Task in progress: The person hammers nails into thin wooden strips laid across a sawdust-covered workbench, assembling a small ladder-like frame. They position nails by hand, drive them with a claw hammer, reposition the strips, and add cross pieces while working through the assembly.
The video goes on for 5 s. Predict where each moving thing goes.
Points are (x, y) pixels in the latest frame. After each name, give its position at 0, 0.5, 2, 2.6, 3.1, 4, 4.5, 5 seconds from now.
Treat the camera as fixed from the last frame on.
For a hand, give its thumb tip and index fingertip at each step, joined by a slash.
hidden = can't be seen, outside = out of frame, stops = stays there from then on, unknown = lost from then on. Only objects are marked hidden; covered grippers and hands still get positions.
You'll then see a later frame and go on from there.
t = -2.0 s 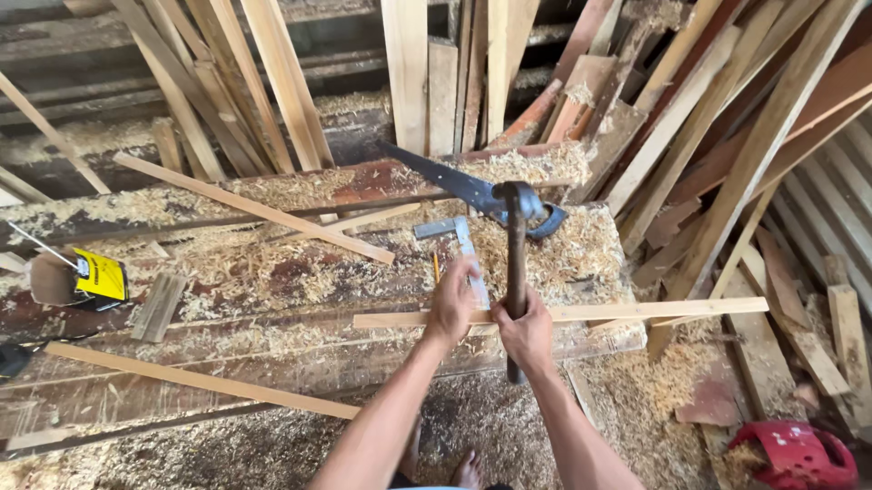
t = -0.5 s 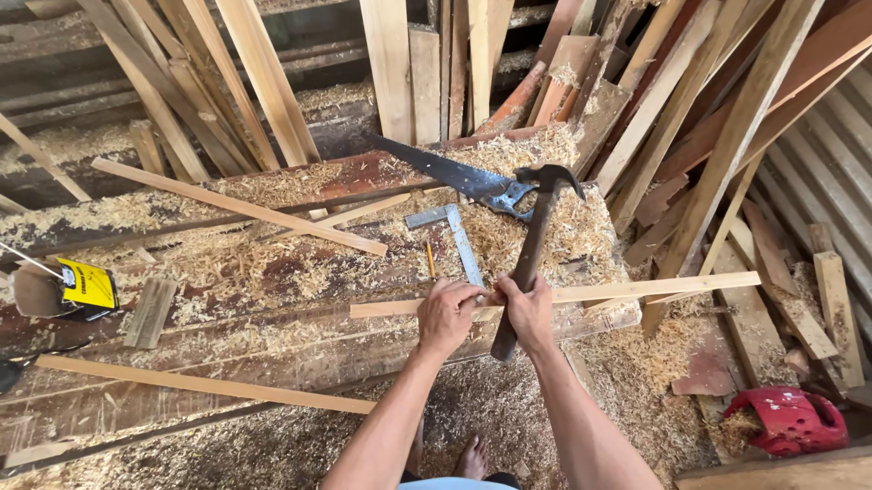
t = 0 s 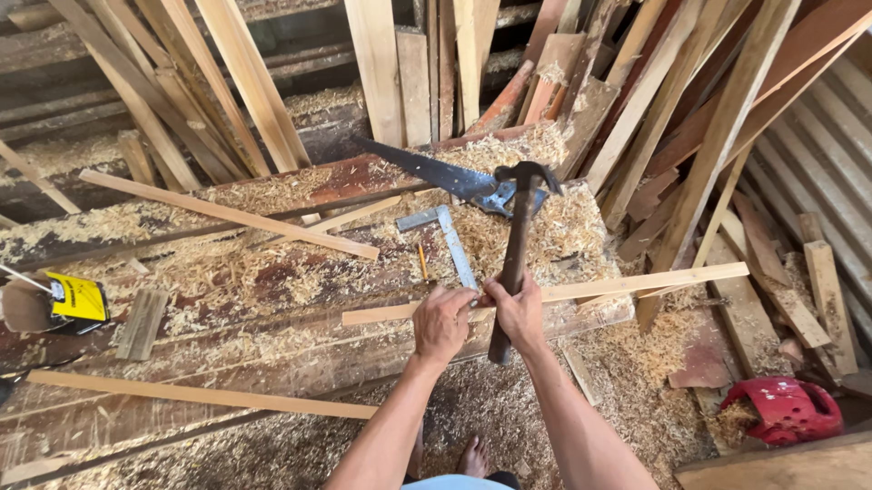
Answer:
claw hammer: (518, 245) (542, 337) (546, 339) (577, 343) (534, 337) (534, 325) (475, 371) (453, 351)
wooden strip with cross pieces: (548, 294) (546, 289) (547, 289) (547, 289) (549, 289) (557, 285) (549, 262) (565, 270)
left hand: (469, 302)/(474, 294) (475, 295)/(477, 294) (468, 299)/(456, 311) (467, 299)/(461, 309) (460, 304)/(459, 307) (473, 306)/(465, 301) (444, 285)/(434, 292) (440, 290)/(438, 306)
right hand: (489, 279)/(496, 277) (532, 356)/(536, 342) (537, 363)/(560, 308) (537, 369)/(543, 345) (538, 357)/(543, 334) (528, 352)/(540, 349) (502, 395)/(504, 368) (472, 312)/(489, 279)

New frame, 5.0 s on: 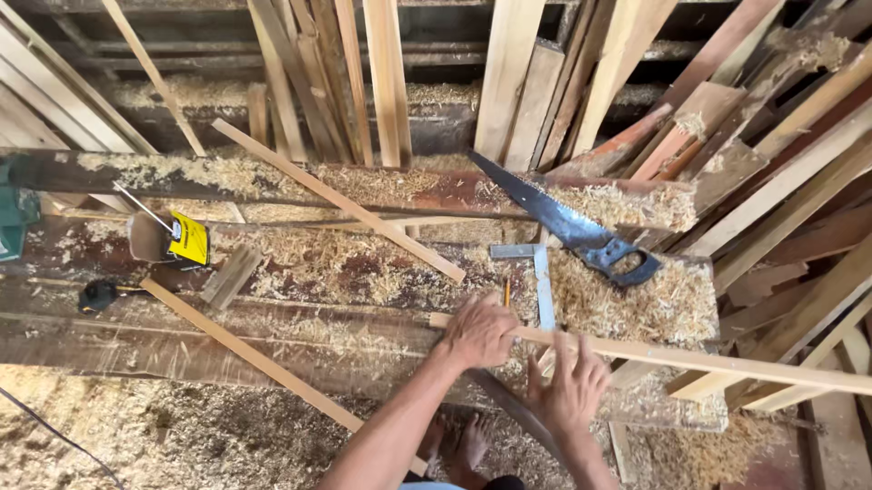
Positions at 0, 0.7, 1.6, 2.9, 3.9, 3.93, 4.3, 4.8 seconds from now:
wooden strip with cross pieces: (654, 354) (611, 330) (658, 348) (647, 368) (643, 372) (645, 371) (643, 371) (637, 364)
short grey wooden slat: (232, 276) (232, 276) (380, 319) hidden hidden hidden hidden hidden
left hand: (508, 326)/(502, 341) (309, 297)/(282, 280) (409, 336)/(392, 310) (476, 344)/(474, 324) (484, 344)/(483, 313) (483, 346)/(482, 318) (469, 347)/(454, 339) (469, 332)/(464, 326)
right hand: (535, 359)/(564, 332) (586, 335)/(580, 316) (580, 346)/(575, 319) (508, 350)/(515, 326) (513, 348)/(509, 335) (511, 348)/(508, 334) (507, 345)/(505, 333) (478, 361)/(499, 334)

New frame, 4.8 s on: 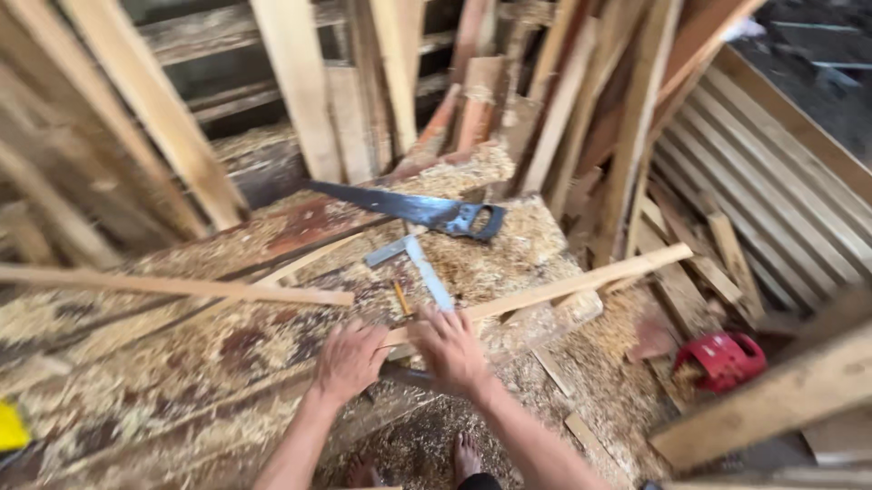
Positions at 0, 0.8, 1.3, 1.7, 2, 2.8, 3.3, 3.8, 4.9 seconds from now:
claw hammer: (416, 378) (438, 392) (425, 370) (415, 366) (418, 375) stops
wooden strip with cross pieces: (531, 295) (546, 290) (546, 301) (511, 274) (489, 268) hidden hidden (317, 269) (483, 287)
short grey wooden slat: hidden hidden hidden outside outside outside outside outside (461, 331)
left hand: (388, 346)/(381, 343) (390, 349)/(389, 340) (391, 351)/(387, 347) (381, 342)/(372, 346) (372, 333)/(361, 335) outside outside outside (346, 366)/(342, 365)
right hand: (408, 366)/(415, 331) (460, 409)/(453, 394) (435, 388)/(440, 372) (430, 394)/(434, 366) (442, 421)/(449, 398) outside outside outside (444, 323)/(459, 306)

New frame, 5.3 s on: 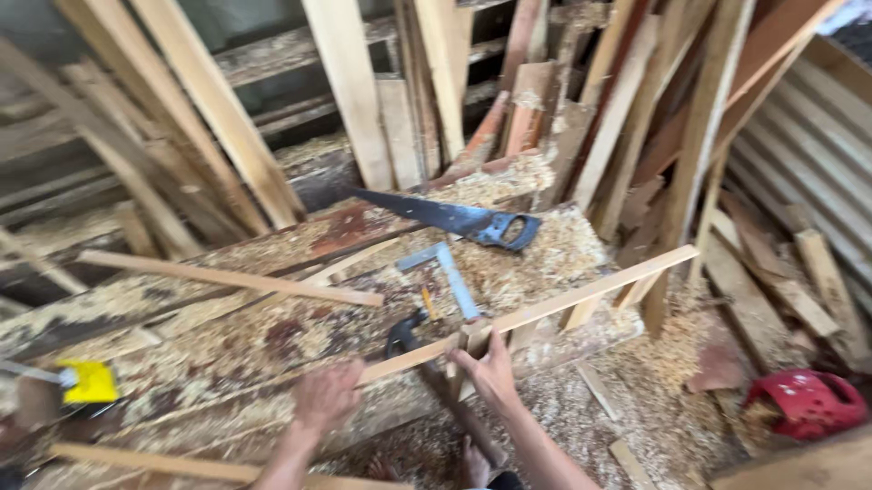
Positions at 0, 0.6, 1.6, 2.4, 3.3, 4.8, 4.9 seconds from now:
wooden strip with cross pieces: (525, 314) (542, 311) (546, 316) (542, 318) stops
short grey wooden slat: (470, 348) (411, 375) (404, 380) (407, 383) hidden hidden hidden
left hand: (357, 382)/(356, 369) (397, 381)/(383, 368) (397, 378)/(390, 363) (397, 379)/(389, 370) (400, 376)/(389, 378) (395, 329)/(401, 323) (392, 335)/(400, 336)
right hand: (452, 351)/(471, 329) (396, 382)/(423, 361) (408, 367)/(407, 349) (406, 367)/(403, 347) (413, 382)/(412, 357) (406, 323)/(404, 330) (414, 320)/(408, 320)

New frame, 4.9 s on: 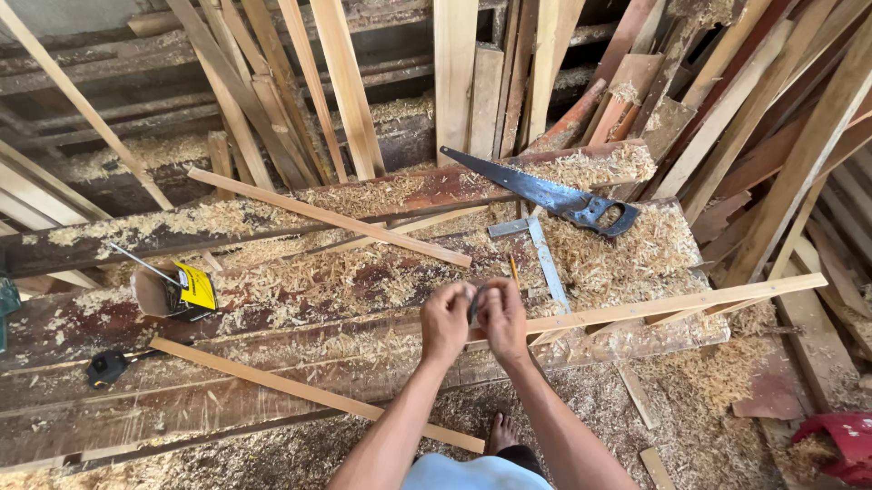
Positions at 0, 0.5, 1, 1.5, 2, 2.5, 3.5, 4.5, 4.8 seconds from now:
claw hammer: (511, 329) (511, 329) (511, 329) (511, 329) (513, 337) (532, 347) (561, 402) (538, 401) (540, 400)
left hand: (470, 297)/(477, 300) (466, 315)/(466, 317) (460, 310)/(460, 306) (479, 333)/(479, 331) (473, 337)/(474, 336) (478, 329)/(478, 330) (475, 321)/(480, 323) (487, 322)/(483, 327) (476, 323)/(479, 329)
right hand: (495, 286)/(488, 286) (477, 301)/(474, 306) (467, 308)/(464, 308) (501, 287)/(487, 286) (519, 380)/(528, 337) (546, 376)/(541, 331) (554, 417)/(557, 422) (533, 398)/(538, 348) (536, 396)/(542, 352)

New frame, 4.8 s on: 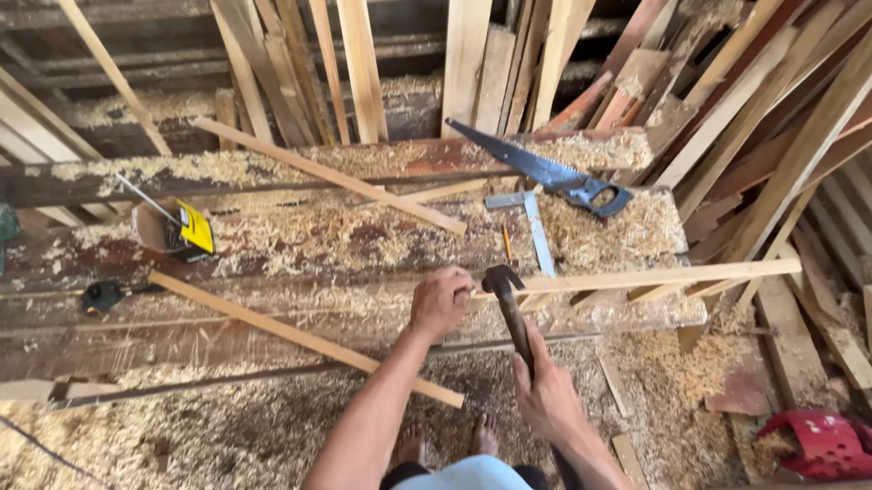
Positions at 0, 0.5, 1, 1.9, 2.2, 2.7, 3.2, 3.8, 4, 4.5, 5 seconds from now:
claw hammer: (519, 340) (521, 346) (560, 317) (508, 335) (523, 327) (510, 326) (533, 355) (553, 363) (558, 351) (552, 301) (535, 307)
wooden strip with cross pieces: (620, 279) (616, 278) (619, 279) (617, 279) (615, 279) (616, 279) (614, 276) (591, 279) (566, 255) (546, 175) (436, 196)
long thin wooden strip: (305, 339) (305, 339) (305, 339) (305, 339) (305, 339) (305, 339) (305, 339) (305, 339) (305, 339) (305, 339) (325, 343)
left hand: (465, 291)/(468, 297) (476, 304)/(455, 291) (464, 295)/(461, 288) (479, 305)/(462, 300) (473, 292)/(464, 296) (473, 291)/(465, 296) (478, 299)/(461, 296) (544, 292)/(528, 287) (519, 267)/(506, 263) (436, 248)/(418, 246) (350, 273)/(333, 276)
right hand: (516, 357)/(526, 318) (515, 357)/(527, 322) (549, 362)/(560, 317) (514, 354)/(519, 349) (527, 354)/(531, 337) (520, 349)/(528, 350) (544, 396)/(549, 386) (534, 387)/(540, 369) (541, 382)/(542, 364) (480, 336)/(477, 337) (409, 393)/(402, 362)

